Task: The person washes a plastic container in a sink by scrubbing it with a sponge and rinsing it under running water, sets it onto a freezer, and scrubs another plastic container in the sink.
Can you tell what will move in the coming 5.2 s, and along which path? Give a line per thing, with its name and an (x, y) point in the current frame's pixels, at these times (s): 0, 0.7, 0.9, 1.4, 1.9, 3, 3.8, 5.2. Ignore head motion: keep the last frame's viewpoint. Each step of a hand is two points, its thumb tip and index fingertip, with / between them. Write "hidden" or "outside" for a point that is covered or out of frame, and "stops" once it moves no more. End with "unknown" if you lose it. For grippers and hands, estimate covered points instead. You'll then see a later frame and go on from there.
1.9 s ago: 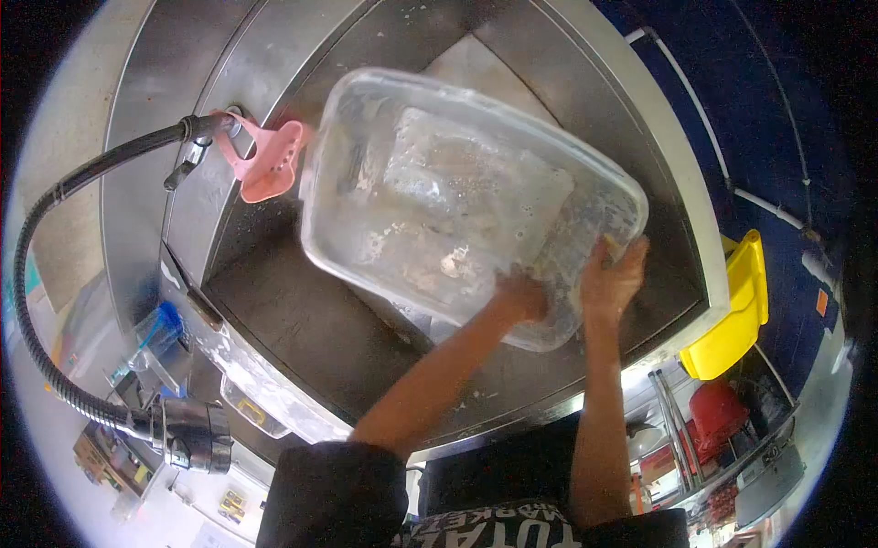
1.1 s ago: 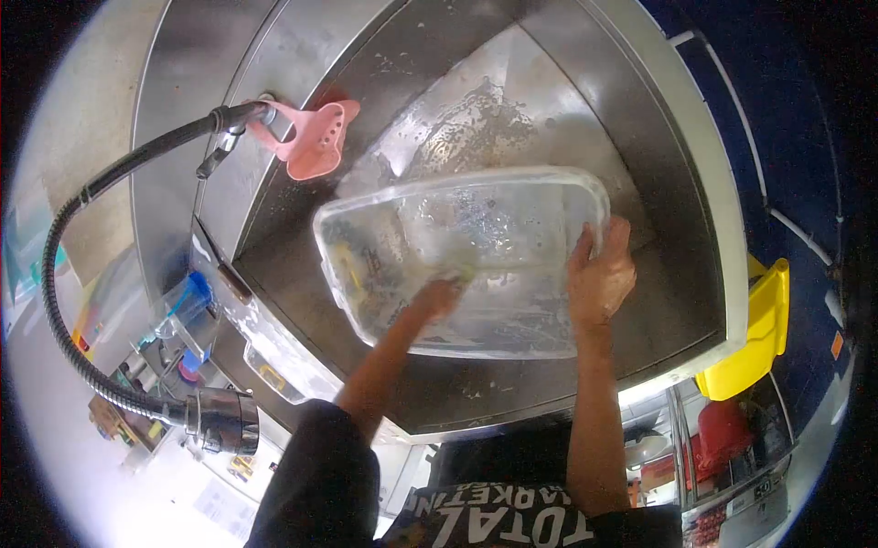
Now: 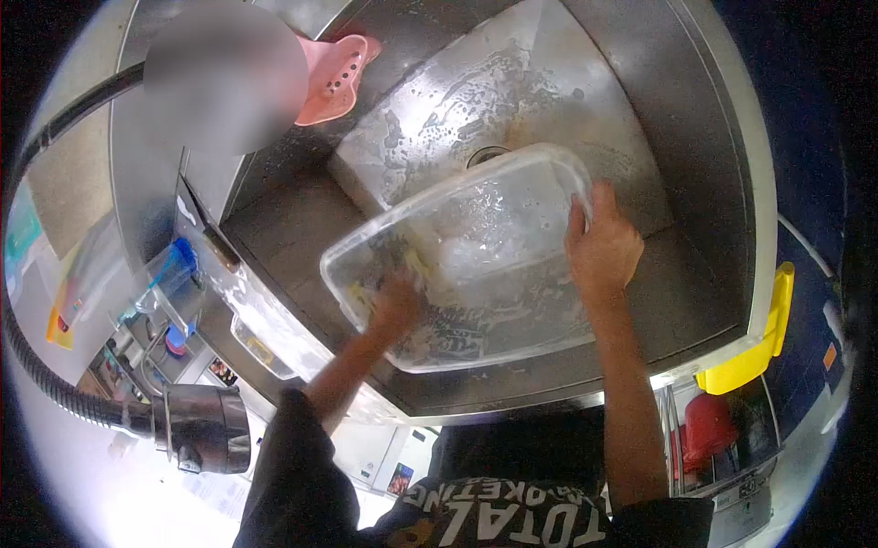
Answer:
small clear plastic container: (464, 263) (466, 268) (467, 270) (470, 273) (469, 277) (475, 275) (409, 321) (409, 321)
yellow and green sponge: (405, 267) (421, 247) (457, 246) (471, 226) (502, 211) (525, 255) (187, 327) (176, 302)
left hand: (416, 304)/(416, 284) (437, 245)/(420, 226) (477, 231)/(451, 217) (480, 223)/(474, 214) (501, 205)/(489, 197) (540, 272)/(529, 255) (175, 380)/(169, 365) (201, 364)/(200, 357)
right hand: (580, 207)/(594, 194) (574, 205)/(590, 188) (573, 204)/(590, 194) (573, 204)/(590, 197) (570, 204)/(589, 200) (568, 205)/(586, 193) (307, 390)/(297, 381) (201, 386)/(206, 375)

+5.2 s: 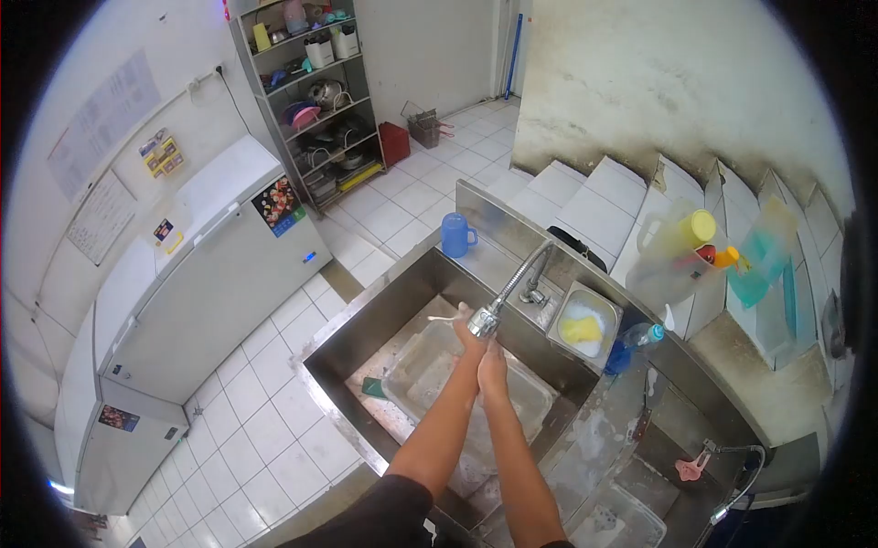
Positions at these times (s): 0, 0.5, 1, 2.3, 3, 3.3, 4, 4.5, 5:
large clear container with yellow handles: (464, 397) (464, 397) (464, 397) (464, 397) (464, 397) (464, 397) (416, 384) (455, 385) (468, 406)
left hand: (466, 304)/(476, 305) (468, 290)/(481, 297) (519, 307)/(517, 315) (502, 330)/(511, 329) (484, 348)/(486, 354) (435, 384)/(435, 381) (402, 314)/(405, 290) (383, 365)/(396, 378) (417, 384)/(435, 391)
right hand: (491, 336)/(483, 333) (489, 316)/(476, 318) (464, 327)/(453, 328) (502, 329)/(497, 319) (500, 338)/(501, 336) (443, 379)/(448, 375) (455, 372)/(464, 376) (509, 368)/(501, 387) (518, 388)/(517, 396)

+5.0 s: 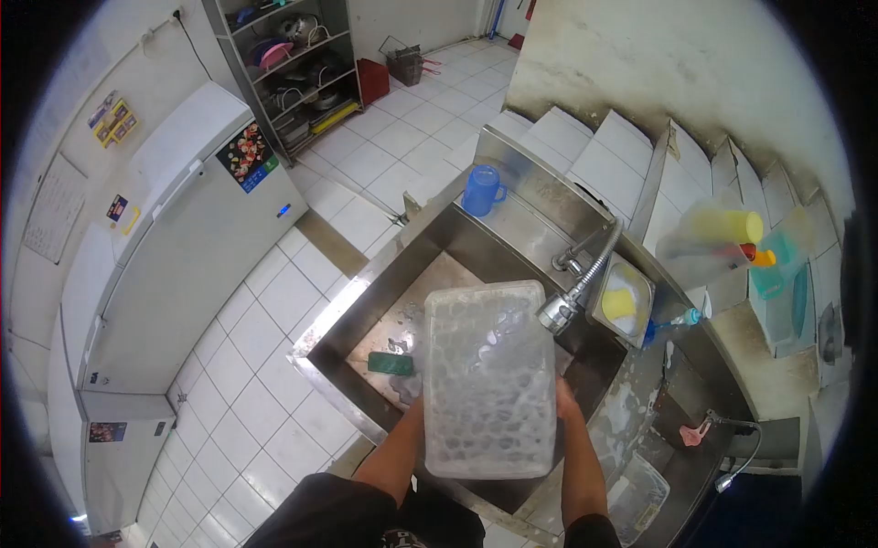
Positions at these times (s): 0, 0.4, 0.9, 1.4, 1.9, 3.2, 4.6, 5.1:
large clear container with yellow handles: (490, 379) (498, 374) (485, 363) (495, 347) (472, 360) (483, 391) (498, 378) (487, 381)
left hand: (439, 362)/(455, 367) (423, 384)/(434, 391) (441, 390)/(451, 389) (449, 389)/(459, 388) (418, 388)/(423, 388) (507, 366)/(511, 371) (416, 355)/(426, 358) (390, 361)/(401, 361)
right hand: (553, 364)/(546, 370) (591, 377)/(568, 371) (540, 333)/(564, 307) (532, 366)/(567, 351) (506, 346)/(501, 349) (485, 412)/(505, 398) (591, 425)/(578, 413) (563, 443)/(554, 435)

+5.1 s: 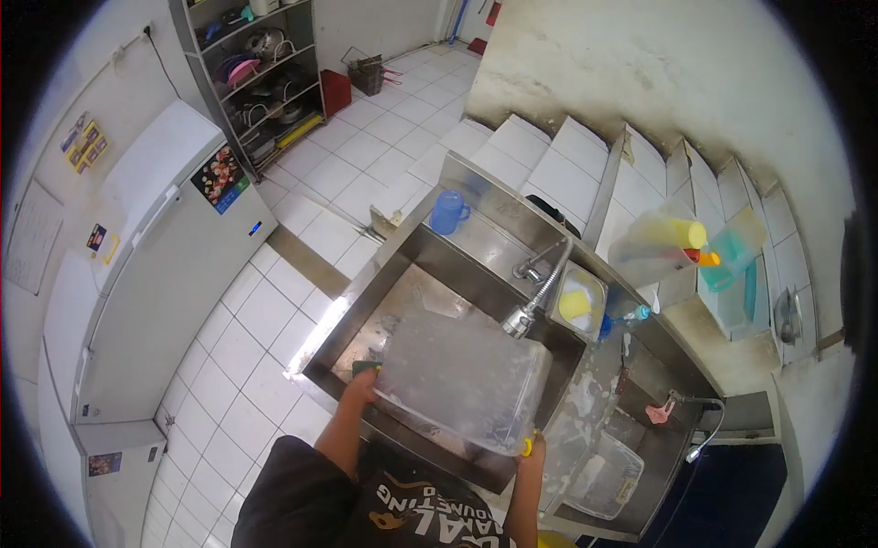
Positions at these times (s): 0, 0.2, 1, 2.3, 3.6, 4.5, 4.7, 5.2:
large clear container with yellow handles: (462, 379) (465, 379) (475, 360) (486, 394) (422, 364) (471, 366) (475, 370) (473, 384)
left hand: (375, 369)/(384, 368) (373, 363)/(381, 361) (402, 355)/(405, 355) (436, 410)/(437, 397) (330, 384)/(329, 392) (374, 343)/(385, 339) (393, 347)/(400, 347) (388, 346)/(393, 340)
right hand: (536, 428)/(527, 422) (529, 430)/(521, 425) (499, 429)/(494, 425) (539, 407)/(529, 400) (520, 344)/(516, 343) (565, 387)/(559, 381) (571, 401)/(568, 392) (555, 433)/(548, 432)

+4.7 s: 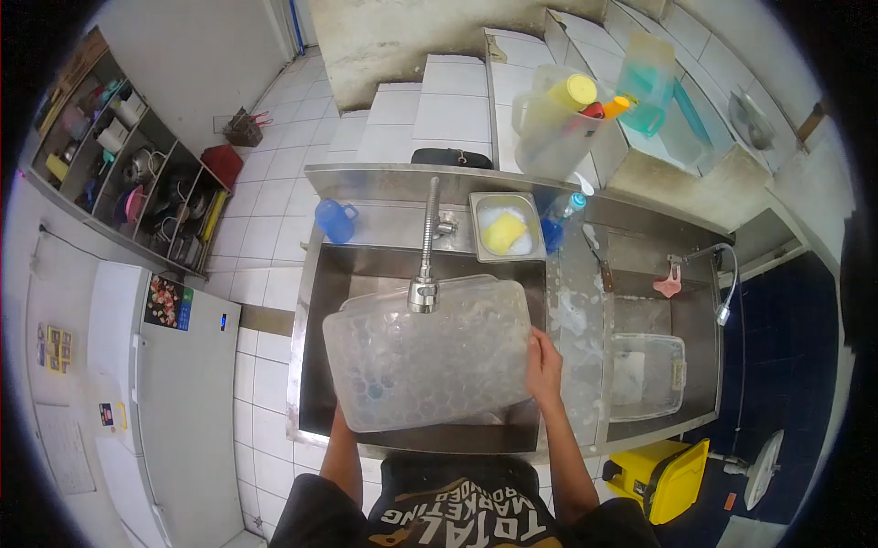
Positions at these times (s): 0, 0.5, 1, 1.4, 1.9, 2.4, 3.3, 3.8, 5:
large clear container with yellow handles: (428, 353) (437, 366) (424, 358) (389, 359) (393, 349) (410, 353) (451, 355) (447, 356) (361, 354)
left hand: (354, 368)/(364, 363) (349, 370)/(354, 361) (327, 362)/(328, 353) (283, 374)/(278, 360) (309, 403)/(312, 389) (368, 398)/(369, 393) (402, 351)/(404, 367) (458, 375)/(445, 381) (328, 417)/(304, 396)
right hand: (534, 341)/(529, 331) (542, 376)/(536, 377) (532, 364)/(526, 360) (501, 344)/(487, 343) (489, 306)/(475, 305) (474, 282)/(469, 278) (504, 362)/(511, 351) (514, 348)/(525, 337) (456, 349)/(447, 347)

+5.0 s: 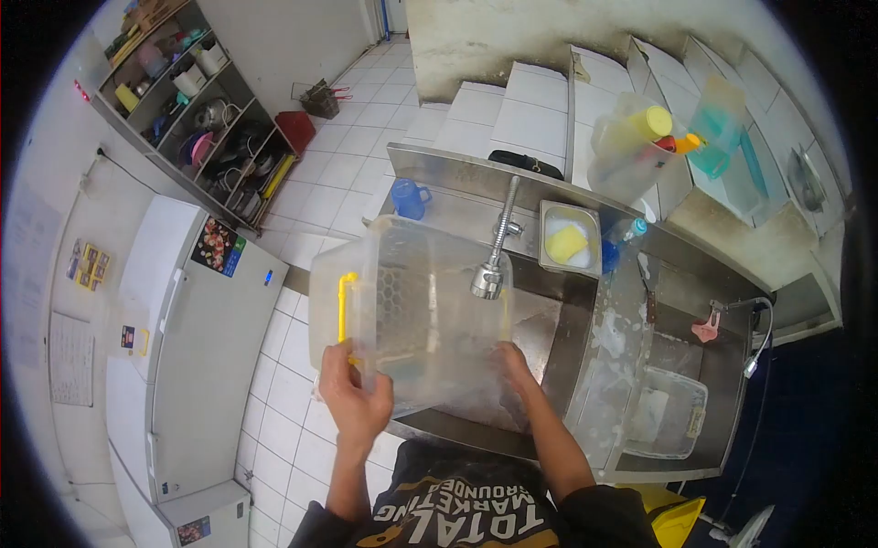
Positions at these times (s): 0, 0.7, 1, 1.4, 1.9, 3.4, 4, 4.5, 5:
large clear container with yellow handles: (414, 326) (428, 344) (450, 374) (419, 396) (448, 398) (467, 354) (456, 345) (453, 342) (442, 325)
yellow and green sponge: (565, 244) (565, 244) (565, 244) (565, 244) (565, 244) (565, 244) (564, 233) (572, 241) (531, 353)
left hand: (376, 373)/(359, 347) (339, 344)/(328, 336) (352, 323)/(346, 331) (313, 351)/(311, 344) (334, 360)/(330, 359) (394, 347)/(388, 341) (401, 337)/(392, 333) (400, 323)/(393, 320) (406, 341)/(403, 335)
right hand: (500, 344)/(491, 342) (523, 362)/(515, 369) (563, 375)/(563, 389) (536, 372)/(541, 390) (569, 374)/(572, 388) (549, 337)/(547, 326) (553, 243)/(568, 220) (562, 252)/(573, 234) (530, 344)/(537, 340)

